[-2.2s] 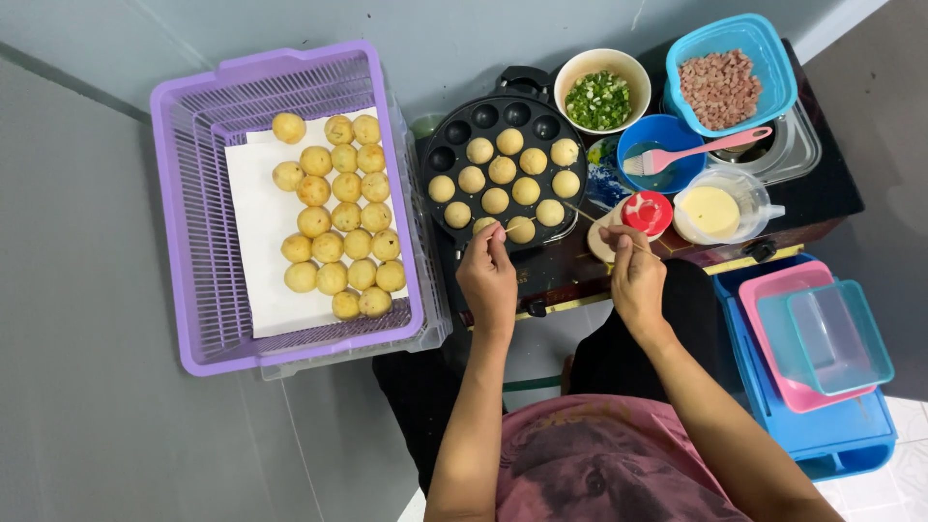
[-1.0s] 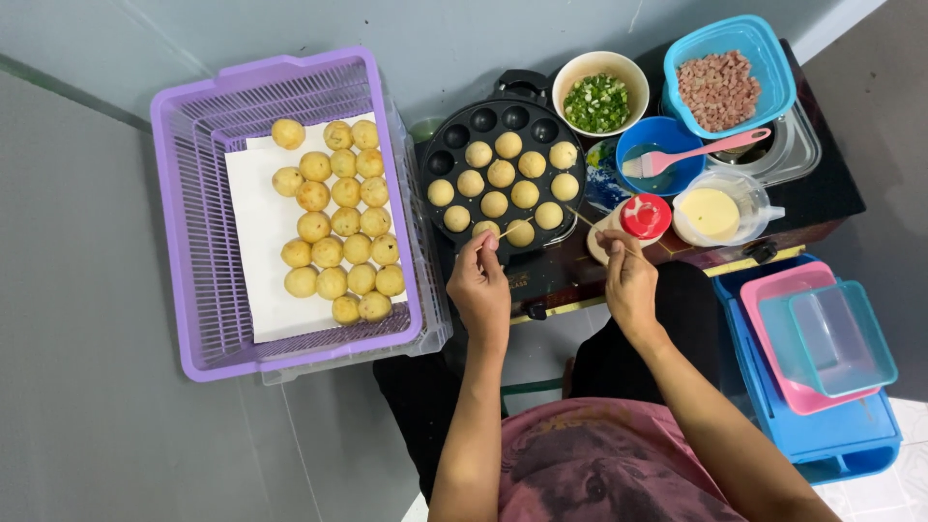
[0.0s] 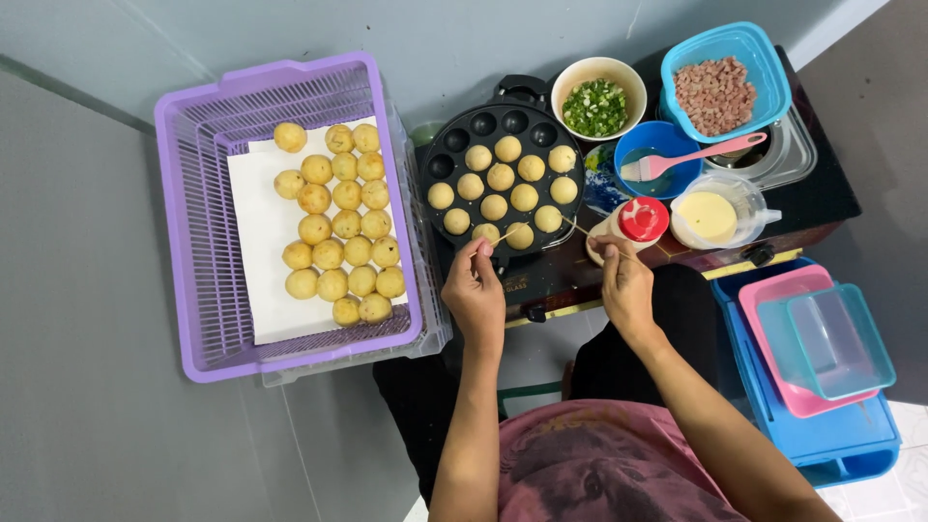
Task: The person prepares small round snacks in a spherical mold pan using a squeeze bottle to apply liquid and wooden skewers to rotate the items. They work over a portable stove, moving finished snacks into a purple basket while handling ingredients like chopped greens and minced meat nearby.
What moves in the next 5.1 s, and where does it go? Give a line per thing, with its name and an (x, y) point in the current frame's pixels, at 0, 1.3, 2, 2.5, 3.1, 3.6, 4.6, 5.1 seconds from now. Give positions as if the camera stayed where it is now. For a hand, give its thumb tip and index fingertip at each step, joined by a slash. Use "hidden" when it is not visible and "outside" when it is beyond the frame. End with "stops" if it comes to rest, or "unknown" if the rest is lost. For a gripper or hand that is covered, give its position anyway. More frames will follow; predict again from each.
wooden skewer: (502, 238) (535, 198) (538, 195) (539, 198) (533, 194) (527, 199) (538, 199) (534, 193)
wooden skewer: (589, 233) (621, 154) (622, 149) (622, 150) (627, 156) (627, 152) (624, 153) (635, 142)
left hand: (481, 245)/(482, 237) (522, 199)/(523, 192) (523, 194)/(524, 187) (520, 200)/(522, 192) (520, 194)/(523, 186) (509, 199)/(511, 192) (517, 202)/(519, 194) (513, 191)/(516, 184)
right hand: (611, 243)/(591, 249) (641, 132)/(629, 147) (642, 126)/(627, 141) (640, 129)/(626, 143) (642, 133)/(630, 148) (641, 129)/(629, 146) (634, 137)/(620, 152) (659, 122)/(642, 136)

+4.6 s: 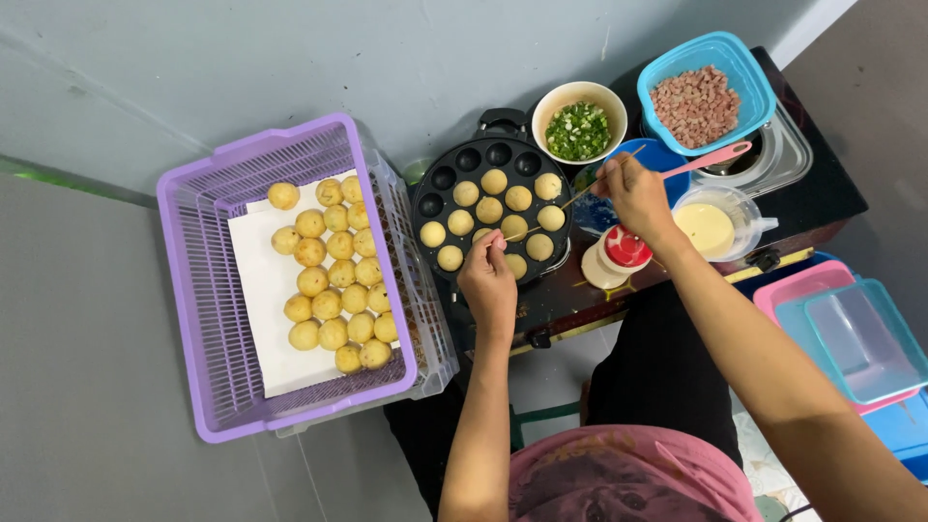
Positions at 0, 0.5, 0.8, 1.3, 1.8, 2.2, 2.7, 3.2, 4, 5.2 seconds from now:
wooden skewer: (516, 235) (511, 230) (507, 208) (514, 199) (510, 196) (511, 199) (494, 201) (428, 237) (412, 313) (420, 312)
wooden skewer: (599, 180) (609, 168) (598, 162) (600, 158) (603, 157) (599, 159) (601, 161) (581, 163) (543, 278) (554, 283)
left hand: (495, 240)/(497, 232) (490, 231)/(492, 224) (490, 207)/(492, 201) (498, 195)/(501, 190) (494, 195)/(495, 188) (493, 197)/(497, 190) (473, 202)/(477, 194) (401, 242)/(406, 233) (385, 320)/(390, 314) (397, 318)/(401, 311)
right hand: (607, 164)/(596, 179) (630, 147)/(616, 162) (617, 144)/(602, 158) (614, 140)/(598, 155) (628, 134)/(611, 150) (620, 139)/(602, 154) (616, 144)/(601, 158) (619, 149)/(596, 151) (564, 270)/(550, 272) (572, 278)/(553, 278)

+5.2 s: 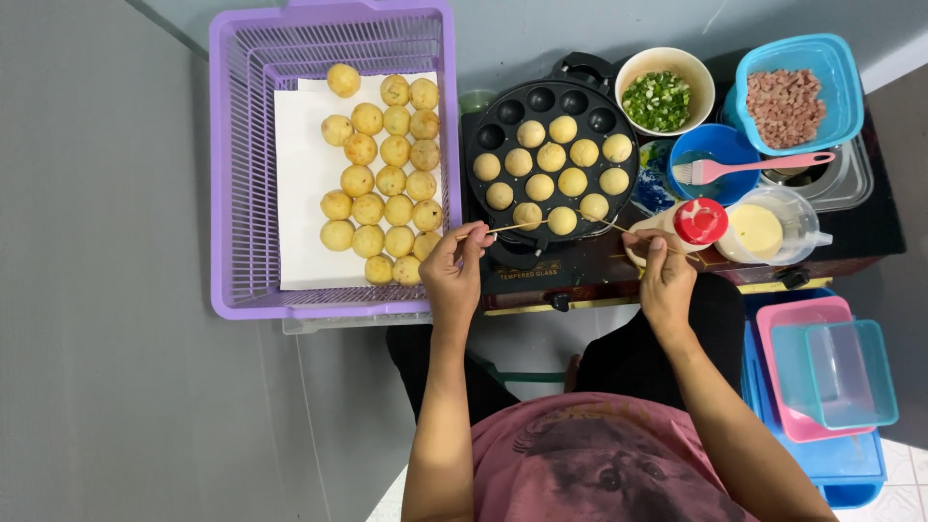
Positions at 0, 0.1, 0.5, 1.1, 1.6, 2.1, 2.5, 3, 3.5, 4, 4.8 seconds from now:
wooden skewer: (505, 229) (505, 227) (501, 225) (495, 214) stops
wooden skewer: (635, 236) (636, 236) (634, 234) (582, 232) (581, 235) (582, 235) (580, 235) (584, 209) (582, 203) (614, 198) (633, 172)
right hand: (659, 234)/(634, 232) (660, 236)/(636, 235) (662, 232)/(635, 231) (601, 231)/(578, 230) (600, 233)/(577, 234) (602, 232)/(575, 235) (599, 235)/(575, 235) (613, 215)/(592, 213) (602, 208)/(585, 205) (639, 201)/(620, 198) (656, 178)/(638, 170)

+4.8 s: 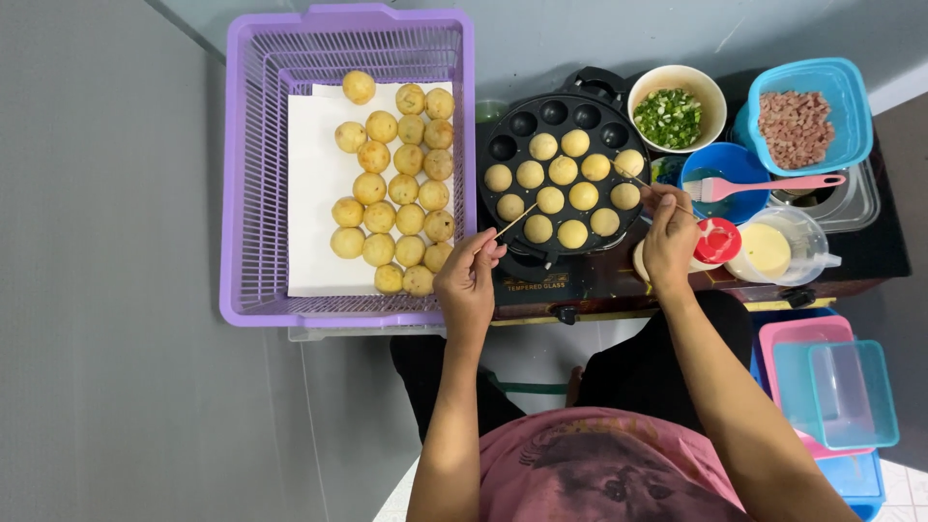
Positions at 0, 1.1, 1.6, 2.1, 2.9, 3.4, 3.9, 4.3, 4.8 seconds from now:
wooden skewer: (650, 188) (630, 160) (617, 155) (609, 182) (602, 184) (590, 192) (562, 203) (568, 191) (562, 183)
right hand: (673, 196)/(654, 187) (660, 163)/(642, 161) (648, 154)/(633, 155) (635, 171)/(612, 178) (623, 184)/(604, 193) (609, 195)/(596, 194) (574, 201)/(565, 214) (587, 196)/(572, 199) (584, 191)/(571, 186)

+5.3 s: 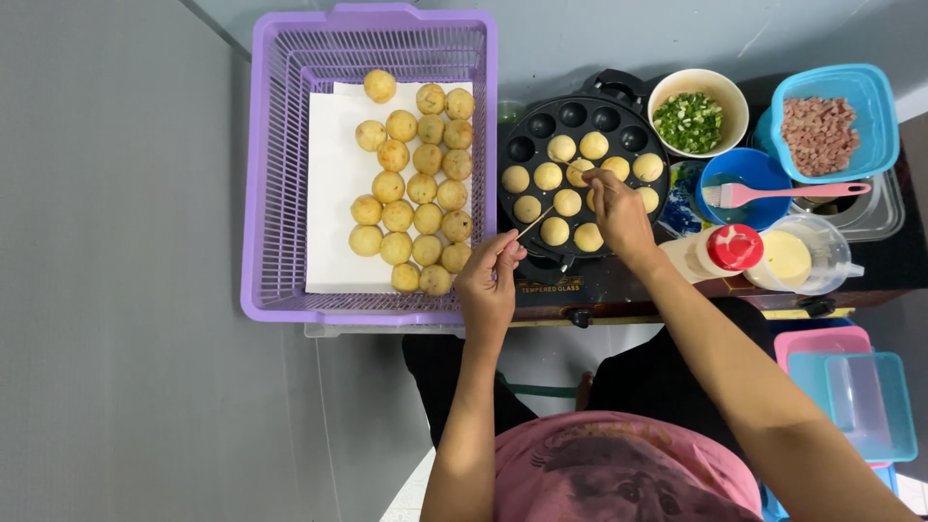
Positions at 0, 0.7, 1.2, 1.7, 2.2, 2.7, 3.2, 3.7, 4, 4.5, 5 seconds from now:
wooden skewer: (531, 226) (532, 225) (532, 223) (510, 208) (501, 208) (502, 208) (501, 207) (501, 207) (502, 206) (508, 214) (508, 213)
wooden skewer: (584, 171) (598, 164) (589, 170) (562, 198) (554, 190) (549, 201) (548, 200) (558, 183) (559, 181) (557, 234) (555, 241)
left hand: (509, 246)/(514, 231) (512, 245)/(516, 232) (511, 246)/(514, 231) (495, 248)/(497, 226) stops
right hand: (594, 180)/(583, 177) (615, 167)/(607, 167) (602, 173)/(593, 174) (574, 196)/(566, 200) (571, 203)/(561, 198) (559, 204)/(552, 202) (548, 205)/(546, 205) (581, 189)/(567, 195) (582, 191)/(569, 189) (575, 244)/(565, 239) (572, 247)/(563, 244)

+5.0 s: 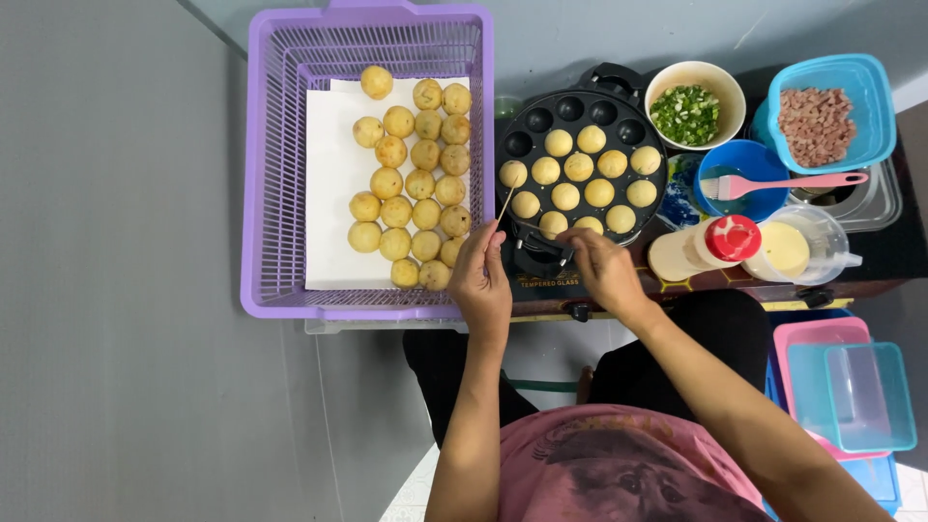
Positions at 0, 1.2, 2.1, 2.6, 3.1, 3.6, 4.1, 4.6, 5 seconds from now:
wooden skewer: (505, 206) (527, 213) (524, 229) (521, 232) (523, 230) (525, 226) stops
wooden skewer: (552, 233) (676, 241) (658, 263) (666, 269) (657, 271) (643, 272) (671, 262) (671, 218) (666, 190)
left hand: (496, 237)/(496, 220) (510, 238)/(510, 225) stops
right hand: (569, 240)/(560, 237) (688, 251)/(673, 235) (695, 272)/(674, 261) (696, 275)/(675, 263) (688, 276)/(665, 265) (675, 278)/(654, 268) (685, 270)/(666, 254) (682, 225)/(682, 202) (672, 212)/(668, 193)

